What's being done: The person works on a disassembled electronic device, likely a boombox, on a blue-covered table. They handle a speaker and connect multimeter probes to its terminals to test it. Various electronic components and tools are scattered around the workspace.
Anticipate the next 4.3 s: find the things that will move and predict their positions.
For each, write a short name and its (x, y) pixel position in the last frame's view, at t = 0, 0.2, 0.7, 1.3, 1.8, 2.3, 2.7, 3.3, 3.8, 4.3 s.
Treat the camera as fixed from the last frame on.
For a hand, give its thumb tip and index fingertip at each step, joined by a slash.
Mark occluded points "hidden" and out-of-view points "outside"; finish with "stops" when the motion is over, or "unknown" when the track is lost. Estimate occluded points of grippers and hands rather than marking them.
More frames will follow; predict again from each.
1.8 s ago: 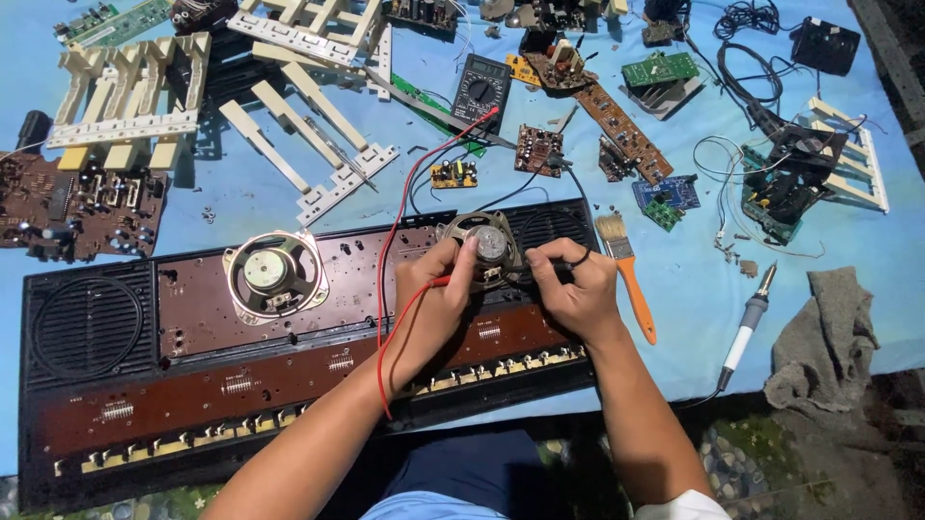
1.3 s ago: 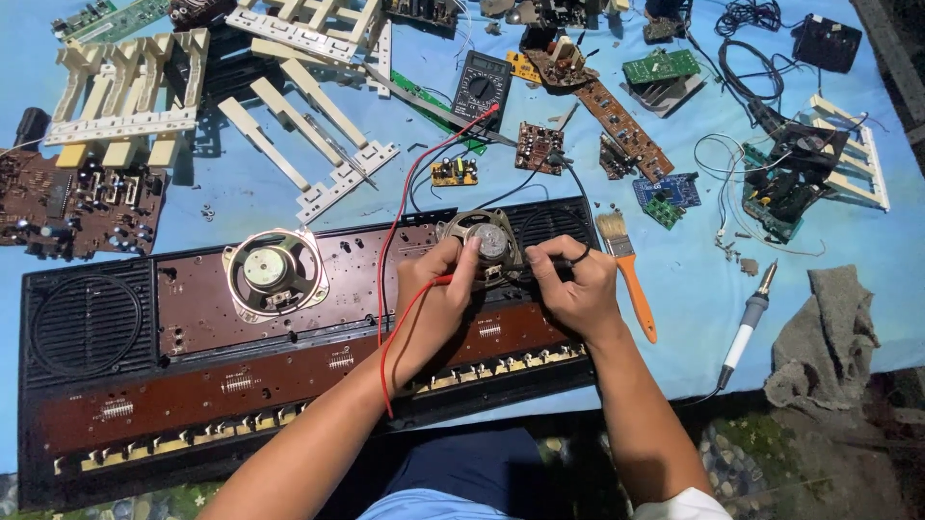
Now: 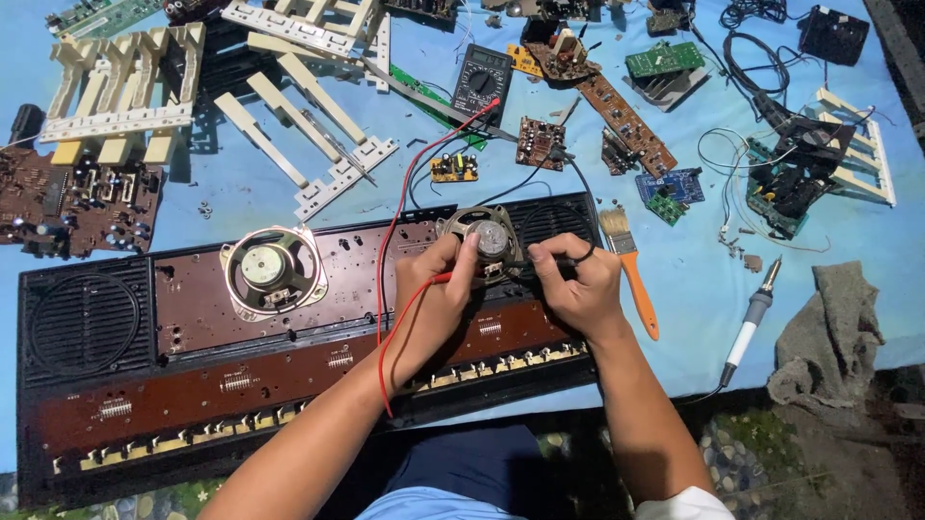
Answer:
small speaker with dull metal frame and gray magnet: (484, 241) (484, 241) (484, 241) (484, 241) (484, 241) (484, 241) (469, 242) (658, 258) (653, 264) (653, 264)
red multimeter probe with lead: (449, 277) (451, 276) (449, 278) (448, 279) (447, 278) (379, 244) (262, 232) (301, 238) (338, 233) (372, 229)
black multimeter probe with lead: (535, 266) (533, 266) (534, 267) (534, 268) (531, 267) (536, 191) (572, 192) (630, 193) (680, 194) (463, 199)
left hand: (476, 237)/(458, 285) (478, 236)/(461, 286) (475, 237)/(460, 286) (475, 239)/(457, 286) (474, 238)/(458, 286) (392, 191)/(405, 244) (247, 166)/(285, 226) (298, 191)/(318, 237) (343, 188)/(353, 236) (382, 189)/(382, 238)
right hand: (538, 241)/(536, 260) (535, 242)/(533, 261) (536, 242)/(535, 262) (536, 244)/(533, 263) (532, 243)/(531, 263) (511, 222)/(523, 192) (471, 251)/(483, 213) (663, 265)/(693, 249) (661, 193)/(639, 184) (456, 169)/(458, 202)

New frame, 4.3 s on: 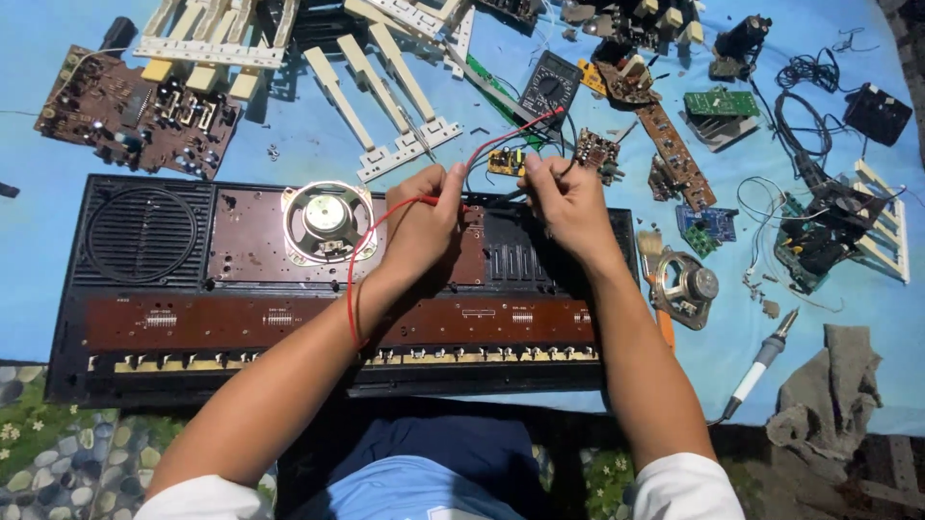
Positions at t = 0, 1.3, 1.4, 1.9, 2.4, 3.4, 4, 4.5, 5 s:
black multimeter probe with lead: (529, 191) (509, 200) stops
right hand: (529, 161)/(523, 193) (508, 187)/(512, 194) stops

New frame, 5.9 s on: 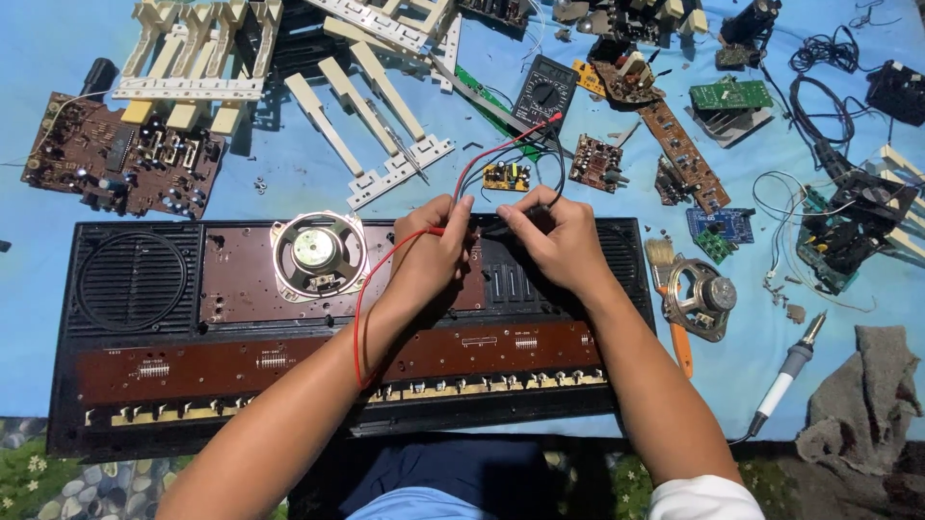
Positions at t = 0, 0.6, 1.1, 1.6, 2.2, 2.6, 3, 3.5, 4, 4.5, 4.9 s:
left hand: (468, 199)/(462, 244) (460, 211)/(447, 256) stops

